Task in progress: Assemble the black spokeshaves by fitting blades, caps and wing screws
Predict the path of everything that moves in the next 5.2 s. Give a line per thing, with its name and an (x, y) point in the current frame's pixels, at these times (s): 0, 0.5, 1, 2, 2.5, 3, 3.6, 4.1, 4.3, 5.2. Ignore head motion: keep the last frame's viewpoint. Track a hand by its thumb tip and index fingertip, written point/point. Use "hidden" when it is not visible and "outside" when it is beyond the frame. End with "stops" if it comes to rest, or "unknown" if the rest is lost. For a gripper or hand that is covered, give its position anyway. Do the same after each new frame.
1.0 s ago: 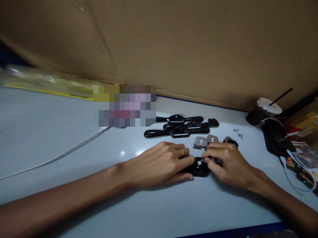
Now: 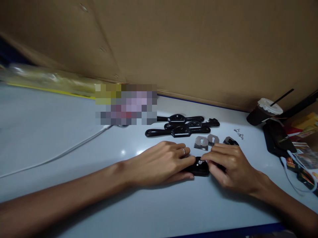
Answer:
right hand: (210, 160)/(202, 166) (211, 162)/(204, 169) (211, 162)/(204, 170) (214, 157)/(206, 163) (209, 164)/(200, 169) (212, 161)/(205, 166) (196, 163)/(203, 164) (197, 163)/(204, 168) (197, 164)/(204, 169) (197, 159)/(205, 160)

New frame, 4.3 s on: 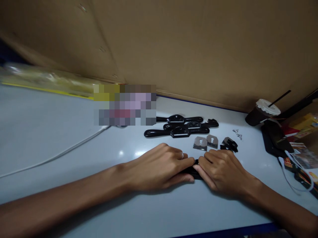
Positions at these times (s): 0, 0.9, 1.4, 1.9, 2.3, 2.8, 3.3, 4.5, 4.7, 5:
black spokeshave with blade and cap: (196, 169) (197, 165) (199, 160) (218, 130) (237, 117) (232, 119) stops
silver wing screw: hidden hidden (200, 158) (219, 129) (237, 116) hidden hidden hidden hidden hidden
black spokeshave body: (180, 132) (180, 132) (180, 132) (180, 132) (180, 132) (182, 133) (184, 137) (196, 163) stops
bunch of silver wing screws: (238, 134) (238, 134) (238, 134) (238, 134) (238, 134) (238, 134) (237, 133) (217, 136) stops
left hand: (195, 174)/(181, 173) (192, 170)/(183, 167) (193, 165)/(180, 162) (186, 139)/(187, 122) (180, 138)/(185, 127) (177, 136)/(183, 129) (177, 140)/(182, 135) (190, 167)/(200, 158) (189, 167)/(196, 159) (190, 167)/(188, 164)
right hand: (196, 164)/(203, 169) (196, 160)/(204, 161) (196, 167)/(205, 160) (215, 134)/(223, 136) (235, 120)/(240, 123) (236, 123)/(237, 121) (237, 125)/(234, 122) (217, 138)/(211, 137) (218, 138)/(212, 134) (221, 134)/(218, 132)

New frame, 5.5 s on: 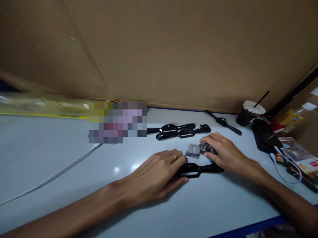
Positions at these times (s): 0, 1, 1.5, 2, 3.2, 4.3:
slotted steel blade: (205, 148) (191, 165) (188, 166) (189, 166) (190, 171) (190, 171)
black spokeshave cap: hidden hidden hidden hidden (219, 148) (218, 141)
left hand: (183, 175)/(181, 172) (183, 176)/(182, 171) (184, 176)/(182, 169) (179, 172)/(191, 158) (187, 182)/(179, 175) (186, 181)/(178, 176)
right hand: (206, 152)/(201, 147) (195, 164)/(198, 162) (192, 162)/(193, 164) (195, 159)/(193, 163) (193, 163)/(196, 169) (218, 142)/(225, 145)

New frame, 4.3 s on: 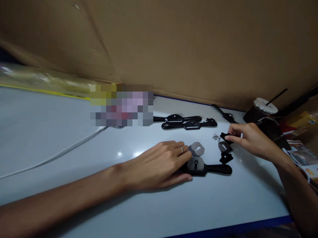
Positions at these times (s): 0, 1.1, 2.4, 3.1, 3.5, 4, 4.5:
black spokeshave cap: (225, 137) (196, 166) stops
silver wing screw: hidden (222, 125) (209, 145) (194, 158) (193, 159) (194, 159) (196, 158)
right hand: (224, 138)/(232, 142) (222, 127)/(220, 131) (205, 146)/(206, 148) (194, 158)/(198, 167) (194, 158)/(196, 165) (196, 158)/(202, 164) (197, 155)/(197, 160)

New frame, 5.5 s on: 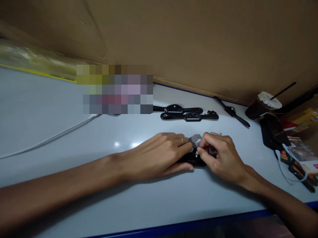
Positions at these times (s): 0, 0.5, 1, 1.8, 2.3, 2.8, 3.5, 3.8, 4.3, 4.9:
right hand: (201, 148)/(204, 155) (195, 154)/(200, 165) (195, 156)/(198, 165) (197, 151)/(200, 161) (210, 157)/(202, 149) (212, 161)/(202, 154) (212, 160)/(207, 156) (212, 161)/(207, 158) (213, 159)/(205, 156) (215, 158)/(200, 153)

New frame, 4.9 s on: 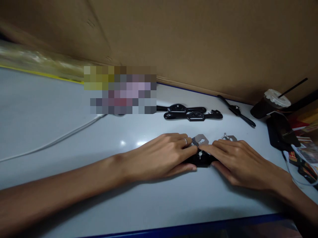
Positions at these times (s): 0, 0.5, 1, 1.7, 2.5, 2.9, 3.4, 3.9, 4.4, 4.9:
left hand: (196, 165)/(188, 158) (196, 165)/(188, 158) (196, 165)/(190, 157) (196, 165)/(186, 160) (196, 164)/(187, 158) (193, 168)/(187, 158) (195, 165)/(186, 159) (192, 163)/(186, 160) (193, 163)/(186, 158) (181, 153)/(183, 160)
right hand: (219, 159)/(204, 154) (220, 158)/(202, 152) (218, 158)/(200, 154) (217, 158)/(211, 157) (222, 158)/(205, 160) (219, 157)/(200, 149) (221, 158)/(208, 159) (221, 156)/(204, 150) (221, 158)/(197, 151) (222, 158)/(201, 152)

